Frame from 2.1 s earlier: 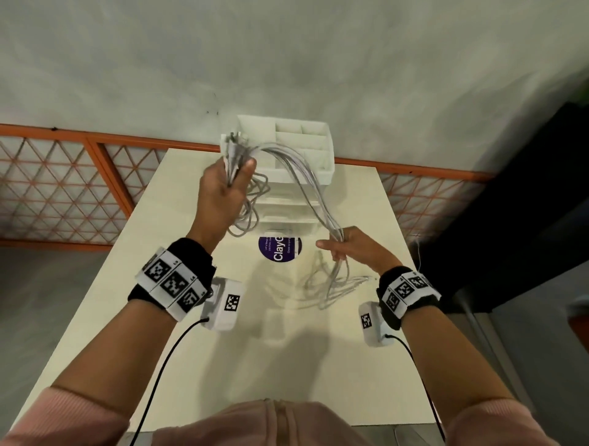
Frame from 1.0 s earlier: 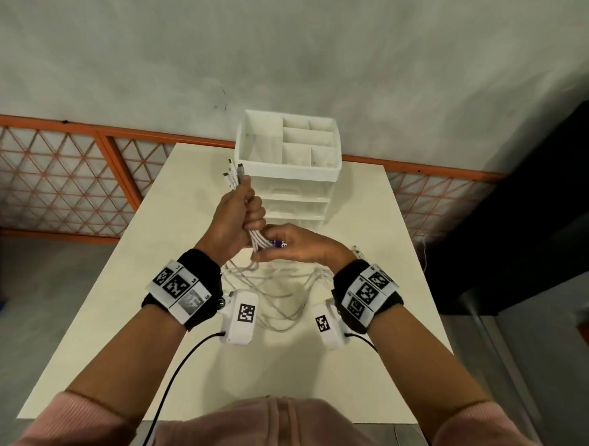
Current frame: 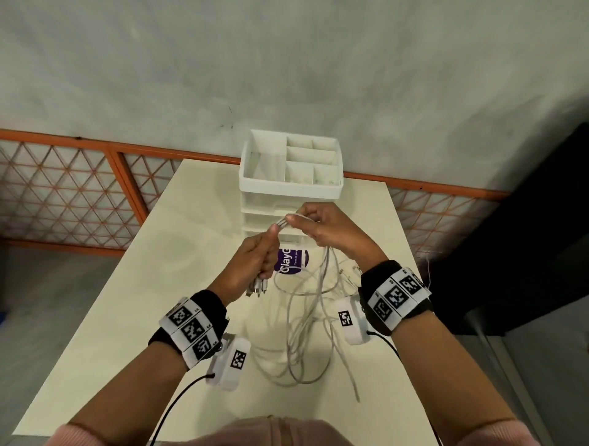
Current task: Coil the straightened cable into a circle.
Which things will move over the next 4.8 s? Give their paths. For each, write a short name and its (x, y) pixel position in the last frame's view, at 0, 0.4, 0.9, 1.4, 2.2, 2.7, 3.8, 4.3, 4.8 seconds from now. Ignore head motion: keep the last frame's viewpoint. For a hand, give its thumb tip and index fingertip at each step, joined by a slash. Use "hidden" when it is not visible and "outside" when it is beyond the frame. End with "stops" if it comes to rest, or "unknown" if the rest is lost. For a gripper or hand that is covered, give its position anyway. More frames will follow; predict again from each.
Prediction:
white cable bundle: (308, 271) (300, 258) (293, 256) (269, 235) (284, 238) (288, 235) (303, 239) (290, 230) (262, 215)
left hand: (279, 224)/(268, 251) (282, 221)/(281, 239) (291, 227)/(296, 246) (244, 196)/(252, 210) (285, 206)/(284, 227) (297, 209)/(295, 237) (314, 224)/(315, 242) (304, 206)/(314, 226) (257, 192)/(270, 204)
right hand: (287, 215)/(294, 230) (307, 204)/(291, 220) (283, 212)/(289, 215) (278, 242)/(287, 263) (292, 224)/(291, 225) (291, 225)/(305, 217) (319, 205)/(299, 217) (318, 213)/(284, 234) (283, 229)/(271, 220)

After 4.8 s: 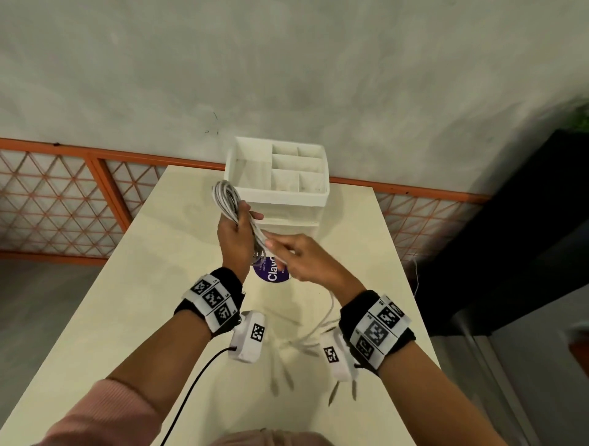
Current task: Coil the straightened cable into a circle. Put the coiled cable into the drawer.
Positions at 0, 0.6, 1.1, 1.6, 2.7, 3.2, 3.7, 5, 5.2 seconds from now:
white cable bundle: (247, 225) (232, 237) (273, 241) (274, 260) (284, 254) (281, 257) (280, 247) (292, 273) (292, 279)
left hand: (242, 202)/(254, 213) (229, 198)/(235, 213) (287, 217)/(295, 239) (292, 241)/(283, 267) (300, 227)/(306, 253) (298, 236)/(310, 249) (292, 224)/(295, 248) (280, 223)/(281, 229) (277, 221)/(274, 243)
right hand: (268, 240)/(255, 230) (284, 271)/(271, 255) (280, 269)/(294, 224) (300, 261)/(318, 261) (304, 233)/(309, 238) (297, 240)/(300, 238) (267, 264)/(275, 249) (287, 300)/(286, 297) (277, 295)/(291, 293)

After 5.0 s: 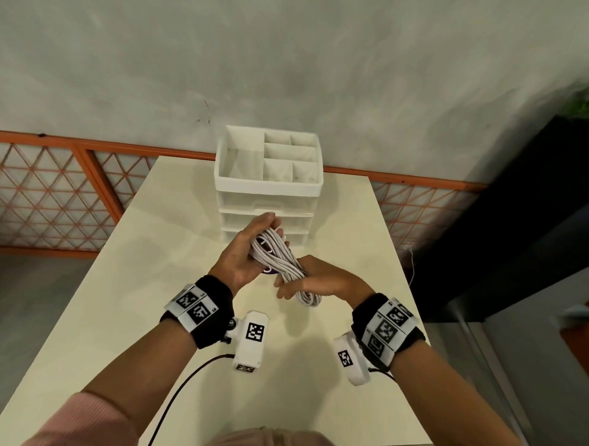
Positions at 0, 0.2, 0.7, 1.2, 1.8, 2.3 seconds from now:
white cable bundle: (284, 265) (286, 271) (307, 258) (316, 248) (269, 230) (275, 224)
left hand: (272, 214)/(273, 221) (269, 213)/(266, 235) (262, 215)/(269, 227) (255, 233)/(267, 245) (256, 244)/(270, 251) (254, 242)/(271, 252)
right hand: (280, 292)/(279, 289) (271, 287)/(284, 285) (301, 273)/(310, 278) (310, 262)/(317, 267) (275, 245)/(278, 239) (271, 232)/(280, 238)

